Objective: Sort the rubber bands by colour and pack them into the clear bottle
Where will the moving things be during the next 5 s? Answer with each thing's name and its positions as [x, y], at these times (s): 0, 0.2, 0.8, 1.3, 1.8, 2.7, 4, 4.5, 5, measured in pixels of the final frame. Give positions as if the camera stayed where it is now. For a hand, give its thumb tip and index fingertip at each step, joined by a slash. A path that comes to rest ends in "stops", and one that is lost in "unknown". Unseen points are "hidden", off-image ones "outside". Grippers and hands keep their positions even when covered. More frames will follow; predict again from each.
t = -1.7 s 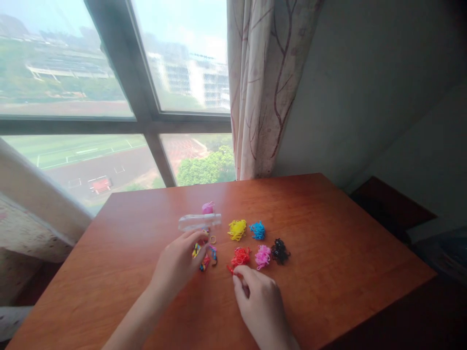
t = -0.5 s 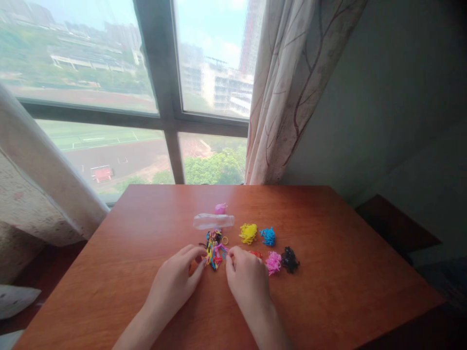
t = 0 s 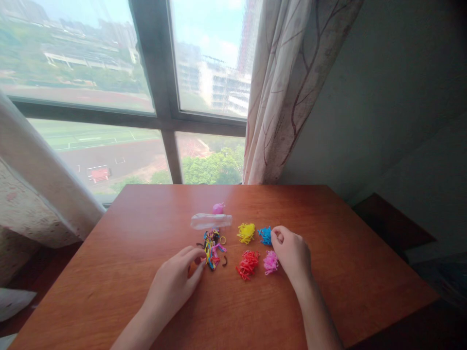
yellow rubber band: hidden hidden hidden [225, 240] [259, 230] hidden hidden hidden hidden
black rubber band: [225, 262] [225, 262] [225, 262] [225, 262] [226, 261] [226, 259] [290, 257] hidden hidden
left hand: [200, 264]/[206, 263] [201, 264]/[207, 263] [216, 251]/[218, 255] [220, 248]/[220, 254] [260, 230]/[262, 233] [204, 266]/[209, 265] [202, 273]/[210, 273] [207, 272]/[208, 274] [198, 268]/[203, 268]
right hand: [276, 233]/[272, 236] [277, 231]/[274, 234] [238, 283]/[230, 288] [236, 301]/[229, 308] [235, 303]/[229, 311] [229, 275]/[225, 268] [293, 262]/[291, 257] [232, 276]/[227, 270] [226, 266]/[222, 268]

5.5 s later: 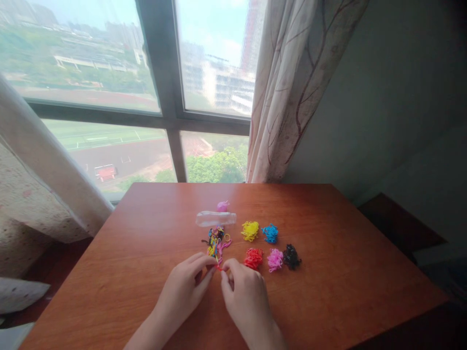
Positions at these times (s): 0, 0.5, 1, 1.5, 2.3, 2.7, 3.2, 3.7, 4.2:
red rubber band: [221, 267] [227, 271] [257, 253] hidden hidden hidden hidden hidden hidden
red rubber band: [218, 267] [219, 270] [221, 271] [248, 266] hidden hidden hidden hidden hidden
pink rubber band: hidden hidden hidden hidden [220, 257] [220, 257] [222, 258] [224, 274] [223, 274]
left hand: [213, 268]/[219, 270] [215, 271]/[218, 274] [215, 273]/[221, 278] [242, 271]/[249, 276] [207, 255]/[207, 253] [204, 262]/[206, 264] [201, 259]/[205, 259] [218, 255]/[220, 257] [214, 254]/[215, 257]
right hand: [230, 274]/[222, 274] [235, 273]/[226, 275] [263, 253]/[255, 253] [269, 282]/[259, 280] [242, 286]/[235, 287] [223, 276]/[222, 272] [230, 265]/[226, 268] [233, 282]/[225, 284] [232, 280]/[226, 285]

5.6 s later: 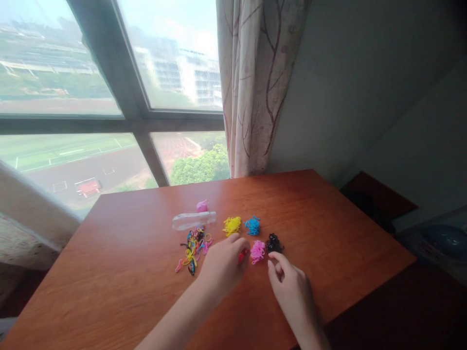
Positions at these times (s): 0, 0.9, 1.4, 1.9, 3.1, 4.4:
black rubber band: [191, 269] [191, 269] [191, 270] [198, 273] [182, 275] [281, 245]
blue rubber band: [193, 266] [193, 266] [193, 269] [200, 271] [209, 263] [209, 263]
left hand: [244, 254]/[248, 256] [176, 270]/[175, 269] [176, 275]/[179, 280] [181, 276]/[186, 275] [183, 277]/[186, 281] [277, 241]/[277, 245]
right hand: [272, 262]/[268, 258] [215, 283]/[211, 281] [201, 276]/[196, 278] [208, 280]/[202, 286] [211, 278]/[205, 282] [281, 268]/[277, 263]

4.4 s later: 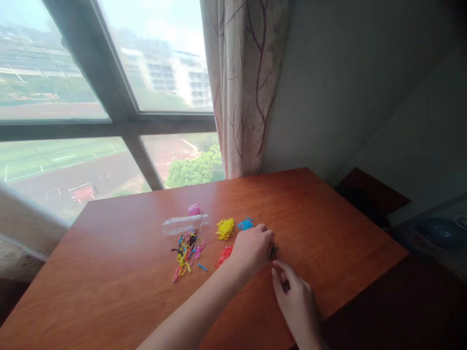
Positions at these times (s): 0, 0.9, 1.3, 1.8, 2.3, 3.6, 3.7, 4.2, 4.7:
blue rubber band: [202, 267] [202, 267] [203, 273] [254, 221] hidden hidden hidden hidden hidden
red rubber band: [176, 277] [176, 277] [176, 277] [176, 277] [174, 276] [193, 282] [199, 274] [230, 263] hidden
pink rubber band: [178, 271] [178, 271] [178, 271] [178, 271] [177, 272] [191, 281] [191, 281] [190, 279] [218, 271]
left hand: [270, 243]/[271, 246] [168, 274]/[173, 273] [169, 275]/[173, 275] [170, 276]/[175, 278] [170, 279]/[176, 280] [180, 289]/[185, 293] [179, 288]/[185, 291] [177, 286]/[182, 291] [210, 273]/[215, 280]
right hand: [275, 270]/[272, 264] [209, 283]/[207, 277] [214, 275]/[208, 279] [260, 218]/[257, 223] [256, 215]/[253, 220] [203, 283]/[199, 288] [209, 277]/[206, 285] [234, 264]/[230, 271] [227, 297]/[220, 303]

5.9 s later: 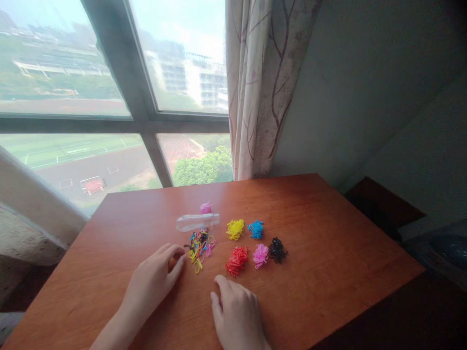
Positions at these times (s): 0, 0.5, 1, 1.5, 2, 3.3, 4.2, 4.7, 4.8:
yellow rubber band: [199, 263] [196, 267] [199, 268] [212, 252] [239, 228] hidden hidden hidden hidden
pink rubber band: hidden hidden hidden hidden hidden [210, 248] [206, 255] [204, 259] [204, 261]
left hand: [185, 257]/[185, 259] [184, 268]/[188, 270] [193, 271]/[194, 276] [193, 268]/[193, 274] [193, 269]/[194, 275] [184, 245]/[188, 240] [182, 255]/[189, 251] [199, 259]/[202, 261] [198, 259]/[200, 263]
right hand: [220, 296]/[214, 289] [207, 273]/[201, 275] [204, 272]/[201, 274] [220, 255]/[218, 261] [243, 231]/[242, 229] [212, 288]/[205, 279] [211, 257]/[208, 259] [211, 265]/[205, 269] [212, 265]/[204, 268]

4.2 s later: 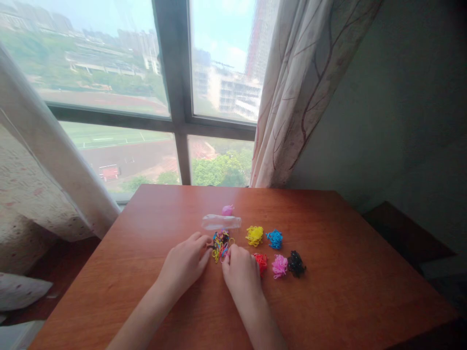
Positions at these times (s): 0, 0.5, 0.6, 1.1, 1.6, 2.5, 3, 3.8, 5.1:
pink rubber band: [228, 254] [229, 258] [229, 260] [229, 262] [279, 267] hidden hidden hidden hidden
red rubber band: hidden [226, 256] [226, 256] [224, 251] [225, 251] [279, 260] hidden hidden hidden
pink rubber band: hidden [227, 260] [226, 262] [223, 265] [223, 265] [223, 265] [223, 265] [223, 266] [283, 272]
left hand: [208, 250]/[213, 247] [227, 256]/[228, 259] [226, 256]/[226, 260] [222, 251]/[222, 254] [227, 253]/[225, 256] [277, 265]/[282, 269] [242, 258]/[244, 260] [212, 267]/[214, 268] [221, 262]/[221, 265]
right hand: [232, 257]/[229, 259] [235, 265]/[229, 267] [236, 265]/[229, 266] [235, 269]/[227, 267] [282, 270]/[277, 272] [276, 297]/[265, 291] [266, 296]/[256, 290] [231, 272]/[226, 278] [286, 279]/[278, 277]

